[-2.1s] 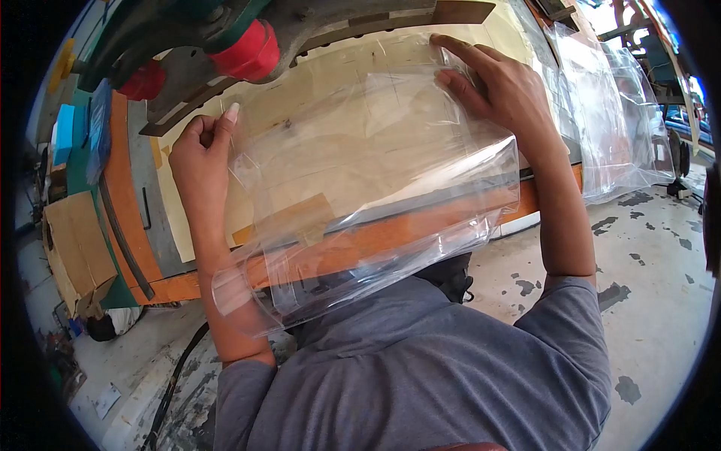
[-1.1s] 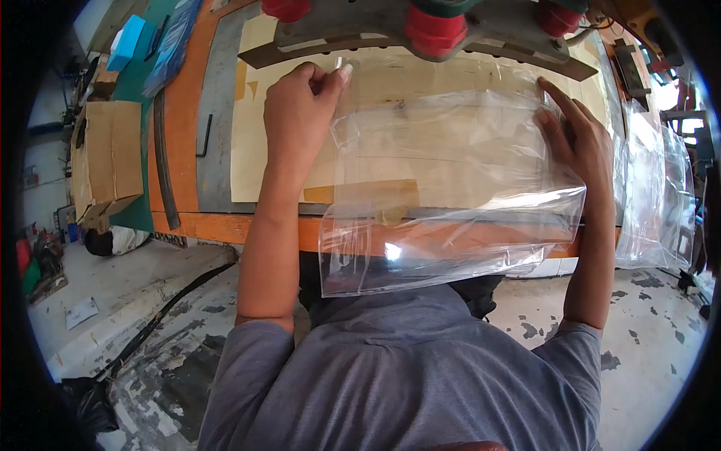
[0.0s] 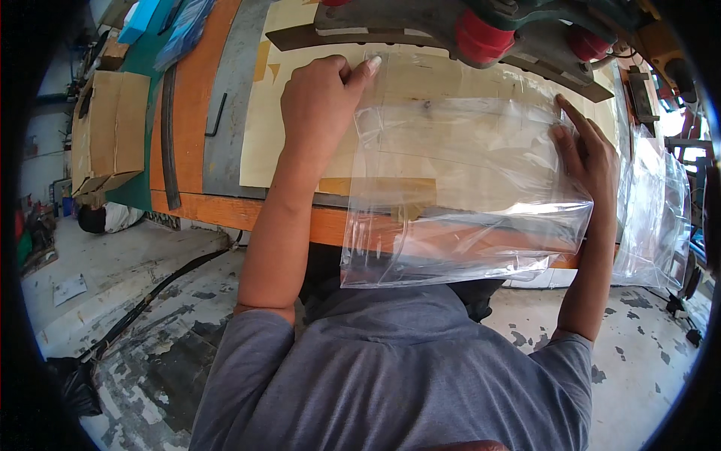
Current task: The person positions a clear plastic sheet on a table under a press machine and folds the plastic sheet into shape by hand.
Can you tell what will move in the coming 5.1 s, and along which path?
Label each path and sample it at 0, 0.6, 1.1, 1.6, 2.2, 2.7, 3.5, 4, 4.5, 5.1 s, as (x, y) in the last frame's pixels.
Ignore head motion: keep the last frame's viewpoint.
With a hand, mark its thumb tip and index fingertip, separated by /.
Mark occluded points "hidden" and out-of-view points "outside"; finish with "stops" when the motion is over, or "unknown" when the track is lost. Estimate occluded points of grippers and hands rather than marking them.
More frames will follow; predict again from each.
left hand: (377, 66)/(344, 92) (379, 63)/(342, 95) (382, 63)/(343, 94) (380, 63)/(341, 94) (381, 64)/(346, 91) (370, 62)/(337, 89) (369, 62)/(334, 89) (364, 66)/(331, 94) (374, 124)/(371, 96) (371, 135)/(379, 110)
right hand: (557, 129)/(561, 100) (559, 128)/(564, 101) (558, 126)/(562, 100) (557, 128)/(561, 101) (560, 129)/(565, 103) (552, 127)/(560, 102) (551, 126)/(558, 102) (558, 130)/(556, 111) (581, 156)/(571, 135) (551, 174)/(555, 148)

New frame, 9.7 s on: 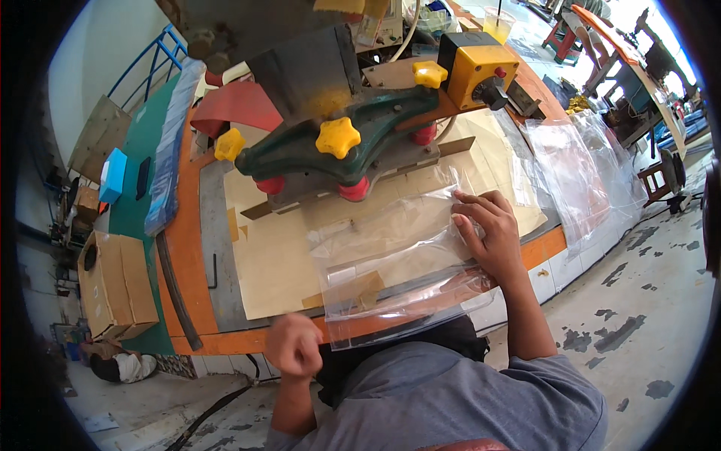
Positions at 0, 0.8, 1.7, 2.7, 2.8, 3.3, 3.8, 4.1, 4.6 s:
left hand: (310, 327)/(314, 331) (270, 315)/(270, 310) (269, 292)/(269, 289) (271, 290)/(270, 287) (276, 291)/(275, 288) (331, 320)/(327, 310) (367, 358)/(362, 346) (343, 408)/(354, 394) (288, 244)/(291, 237)

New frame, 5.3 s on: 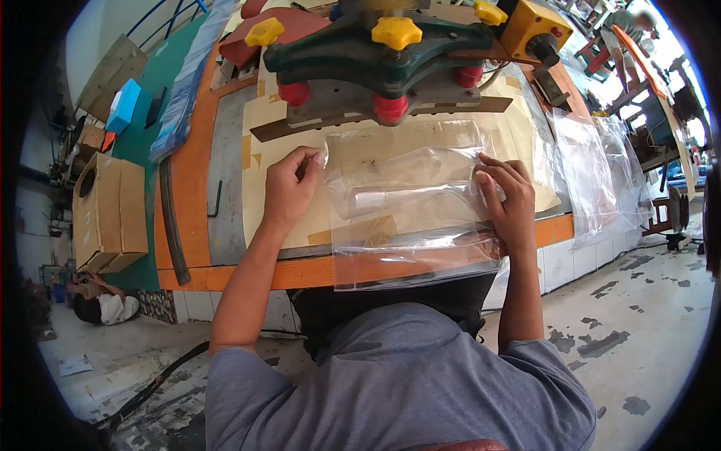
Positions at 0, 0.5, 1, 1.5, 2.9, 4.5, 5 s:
clear plastic sheet cover: (410, 205) (414, 206) (417, 205) (416, 206) (419, 212) (412, 223) (420, 218)
left hand: (322, 158)/(320, 159) (324, 158)/(321, 159) (337, 166)/(324, 171) (338, 170)/(327, 172) (328, 164)/(323, 177) (293, 181)/(300, 190) (253, 184)/(307, 143)
right hand: (481, 176)/(481, 168) (499, 161)/(498, 150) (484, 135)/(494, 137) (481, 142)/(486, 137) (512, 150)/(514, 135) (529, 158)/(527, 157) (521, 152)/(515, 154)

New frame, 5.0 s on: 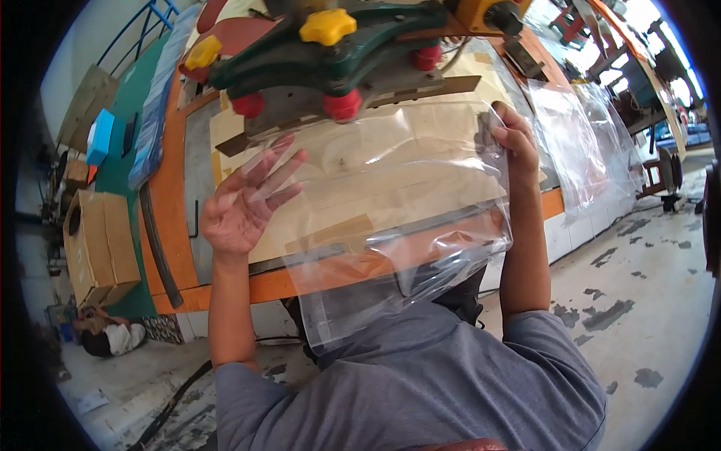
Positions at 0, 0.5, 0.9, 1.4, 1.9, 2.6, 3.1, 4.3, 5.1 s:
clear plastic sheet cover: (394, 214) (386, 247) (385, 232) (364, 243) (354, 238) (363, 250) (336, 246) (327, 262) (313, 230)
left hand: (222, 201)/(269, 151) (367, 206)/(411, 177) (346, 171)/(406, 145) (297, 179)/(354, 131) (305, 175)/(371, 128) (361, 188)/(373, 183) (268, 222)/(307, 142) (430, 305)/(460, 278) (400, 263)/(415, 219)
right hand: (498, 131)/(493, 135) (462, 135)/(453, 160) (470, 130)/(449, 159) (442, 173)/(442, 183) (442, 177)/(437, 187) (434, 188)/(437, 186) (418, 203)/(423, 198) (360, 199)/(374, 212) (442, 224)/(427, 192)

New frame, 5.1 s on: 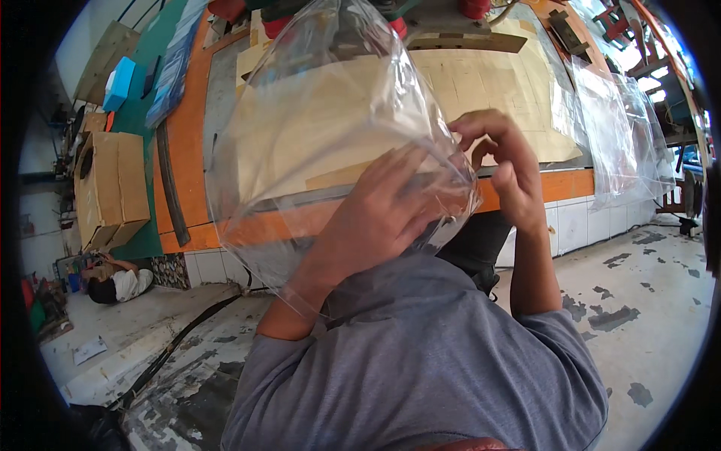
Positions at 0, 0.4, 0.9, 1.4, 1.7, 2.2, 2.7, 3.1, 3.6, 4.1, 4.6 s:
clear plastic sheet cover: (338, 163) (337, 150) (403, 137) (428, 126) (431, 120) (398, 190) (410, 186) (399, 194) (408, 201) (416, 201) (456, 178)
left hand: (426, 213)/(448, 166) (381, 140)/(391, 80) (251, 161)/(281, 101) (231, 151)/(246, 118) (233, 192)/(226, 99) (265, 171)/(259, 116) (271, 156)/(279, 132) (283, 185)/(299, 159) (273, 151)/(299, 163) (283, 151)/(311, 166) (334, 153)/(321, 119)
right hand: (480, 170)/(465, 137) (461, 200)/(472, 187) (547, 162)/(550, 161) (584, 168)/(579, 167) (586, 171)/(580, 169) (567, 193)/(559, 192) (514, 134)/(521, 88) (518, 135)/(526, 132) (537, 116)/(535, 126) (550, 112)/(541, 133) (598, 114)/(584, 128)

